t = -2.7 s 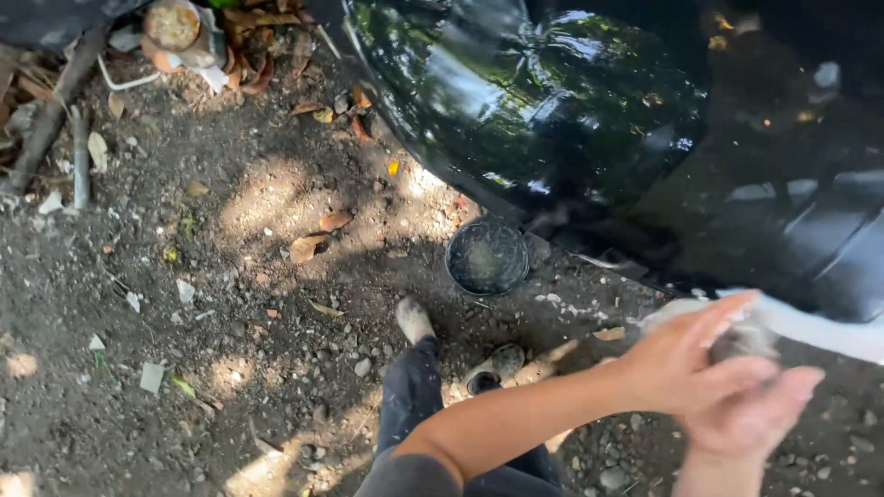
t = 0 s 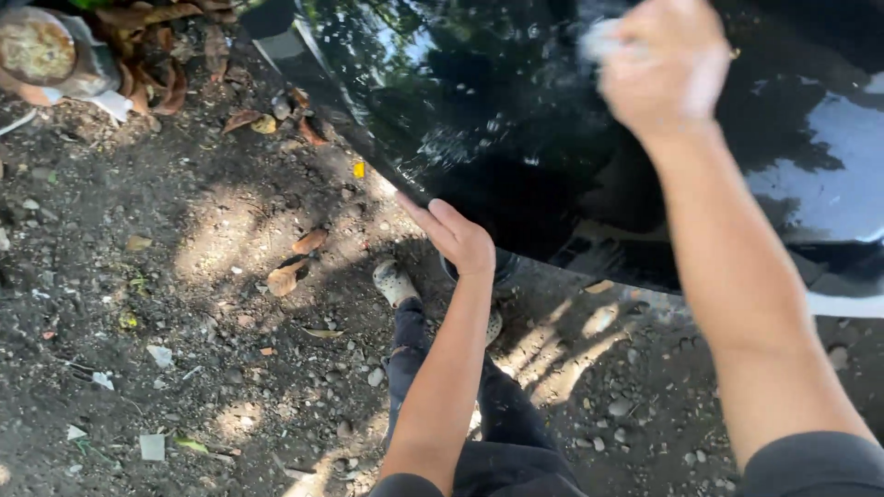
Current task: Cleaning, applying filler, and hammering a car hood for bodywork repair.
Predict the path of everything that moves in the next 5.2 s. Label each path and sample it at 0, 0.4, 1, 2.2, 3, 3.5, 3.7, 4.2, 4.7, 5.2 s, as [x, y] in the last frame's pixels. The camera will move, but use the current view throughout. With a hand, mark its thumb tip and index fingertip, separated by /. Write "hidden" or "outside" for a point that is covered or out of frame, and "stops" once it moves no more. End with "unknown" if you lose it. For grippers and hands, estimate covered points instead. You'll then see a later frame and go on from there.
grey wet rag: [602, 41] [874, 208] [493, 226] [754, 257] [486, 243] [478, 265] [456, 299] [687, 67] outside outside
left hand: [433, 201]/[399, 193] [439, 211]/[406, 203] [475, 246]/[447, 222] [645, 139]/[585, 93] [402, 264]/[381, 246] [422, 305]/[416, 297] [410, 294]/[417, 271] [578, 198]/[563, 135] [596, 214]/[569, 172] [748, 232]/[730, 173]
right hand: [625, 53]/[615, 50] [843, 214]/[857, 183] [500, 248]/[499, 245] [751, 268]/[756, 261] [489, 256]/[491, 231] [503, 267]/[498, 262] [520, 298]/[489, 271] [625, 103]/[669, 60] [843, 19]/[841, 1] outside

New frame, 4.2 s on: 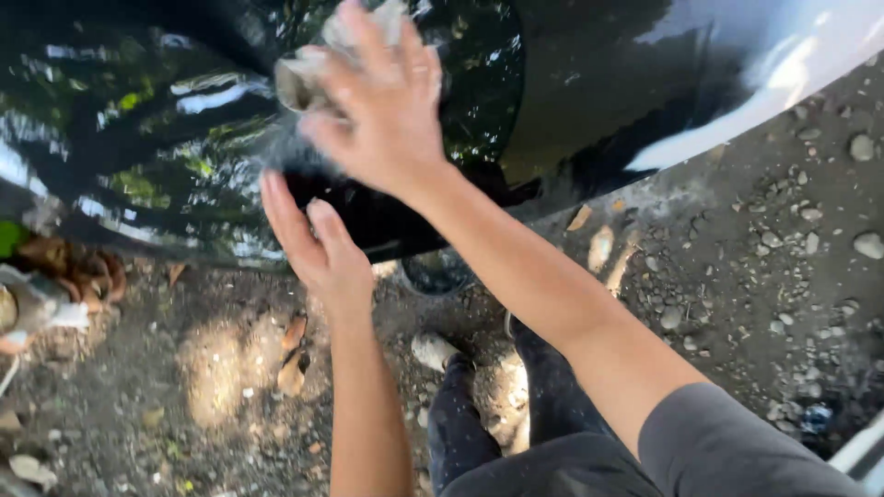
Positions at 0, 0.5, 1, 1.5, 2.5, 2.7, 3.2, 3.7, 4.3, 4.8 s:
grey wet rag: [338, 62] outside outside hidden hidden [593, 88] [752, 91] [632, 171] [451, 272] [439, 266]
left hand: [310, 225]/[289, 174] [416, 202]/[361, 184] [553, 138]/[496, 101] [585, 88]/[525, 43] [461, 203]/[402, 155] [438, 206]/[390, 164] [424, 202]/[397, 161] [428, 203]/[393, 165] [414, 316]/[380, 304] [418, 380]/[390, 382]
right hand: [317, 119]/[315, 69] outside outside unknown

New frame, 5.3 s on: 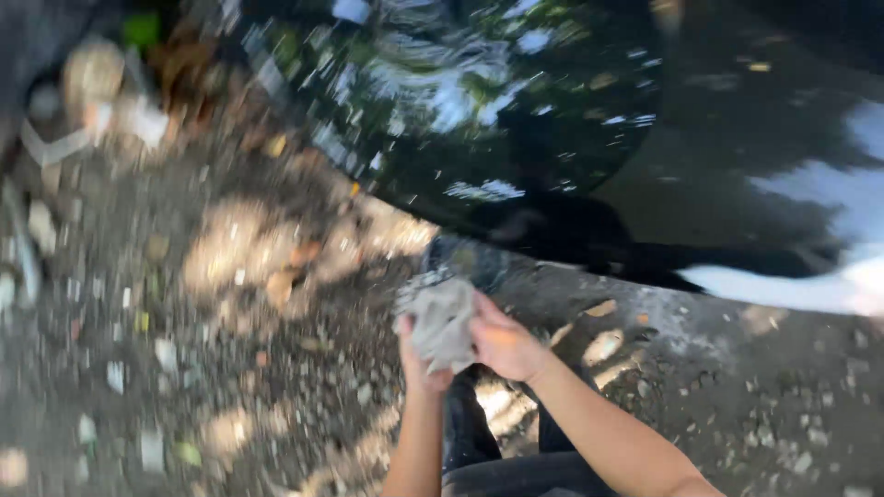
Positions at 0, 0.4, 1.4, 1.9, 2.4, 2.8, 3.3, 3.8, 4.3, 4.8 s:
grey wet rag: [443, 324] [739, 244] outside outside outside outside outside outside [860, 270] outside
left hand: [403, 317]/[433, 299] [700, 247]/[707, 217] [870, 175]/[847, 119] [850, 172]/[830, 118] [858, 179]/[843, 121] [863, 177]/[851, 117] [855, 176]/[848, 117] [853, 176]/[843, 114] [876, 174]/[862, 110] [881, 177]/[866, 116]
right hand: [480, 308]/[457, 290] [780, 268]/[740, 210] outside outside outside unknown

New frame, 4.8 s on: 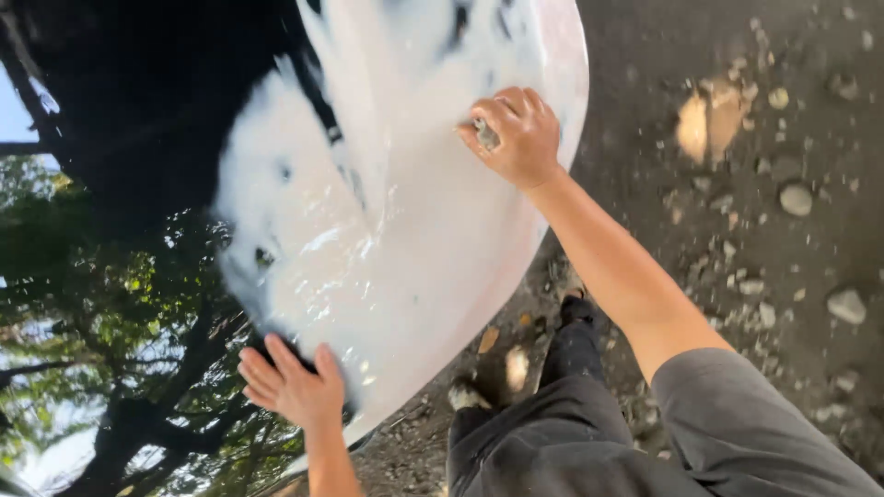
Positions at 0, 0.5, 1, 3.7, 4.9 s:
grey wet rag: [486, 134] [516, 82] [544, 31] outside outside
left hand: [321, 344]/[264, 336] [456, 164]/[386, 141] [452, 156]/[384, 138] [631, 281]/[633, 255] outside
right hand: [471, 132]/[476, 119] outside [518, 24]/[524, 19] outside outside

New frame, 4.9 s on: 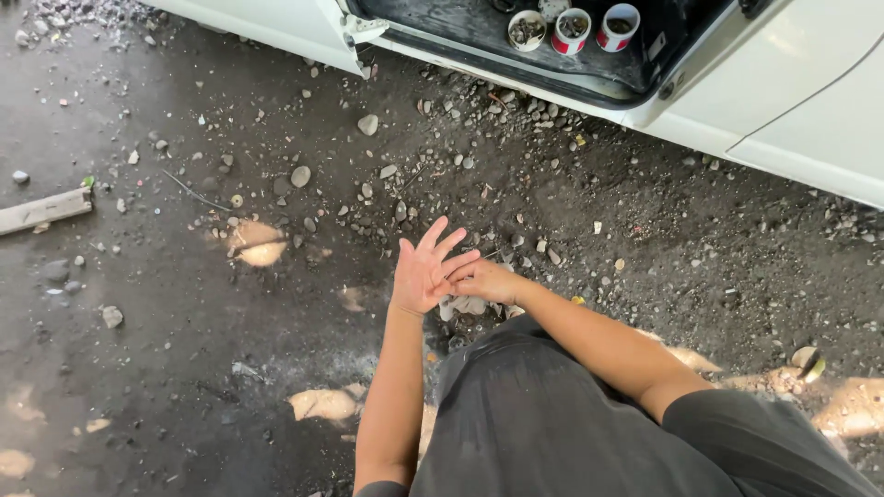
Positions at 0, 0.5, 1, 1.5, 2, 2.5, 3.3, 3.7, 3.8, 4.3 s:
grey wet rag: [466, 304] [440, 322] [447, 349] [470, 335] [668, 364] outside outside outside outside outside
left hand: [397, 238]/[442, 220] [362, 258]/[417, 235] [391, 279]/[449, 264] [451, 272]/[496, 260] [805, 341]/[803, 324] outside outside outside outside outside
right hand: [454, 291]/[446, 291] [430, 306]/[420, 307] [439, 330]/[430, 326] [472, 314]/[465, 309] [697, 341]/[681, 334] outside outside outside outside outside

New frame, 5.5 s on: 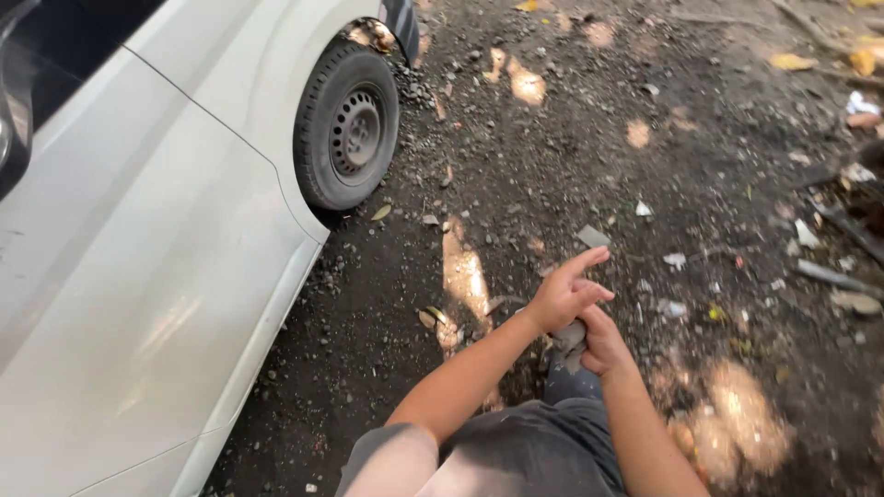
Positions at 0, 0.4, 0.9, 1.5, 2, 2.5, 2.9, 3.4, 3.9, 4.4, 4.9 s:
grey wet rag: [569, 338] [592, 179] [511, 42] outside outside [454, 78] [465, 172] [437, 181] [438, 99] outside outside
left hand: [600, 289]/[603, 248] [612, 106]/[601, 90] outside outside outside [405, 56]/[383, 83] [419, 192]/[396, 219] [391, 179]/[362, 216] [393, 68]/[366, 87] outside outside
right hand: [579, 298]/[566, 287] [588, 144]/[574, 147] [496, 13]/[486, 25] outside outside [430, 92]/[433, 97] [446, 195]/[447, 198] [421, 201]/[422, 202] [418, 112]/[420, 116] outside outside

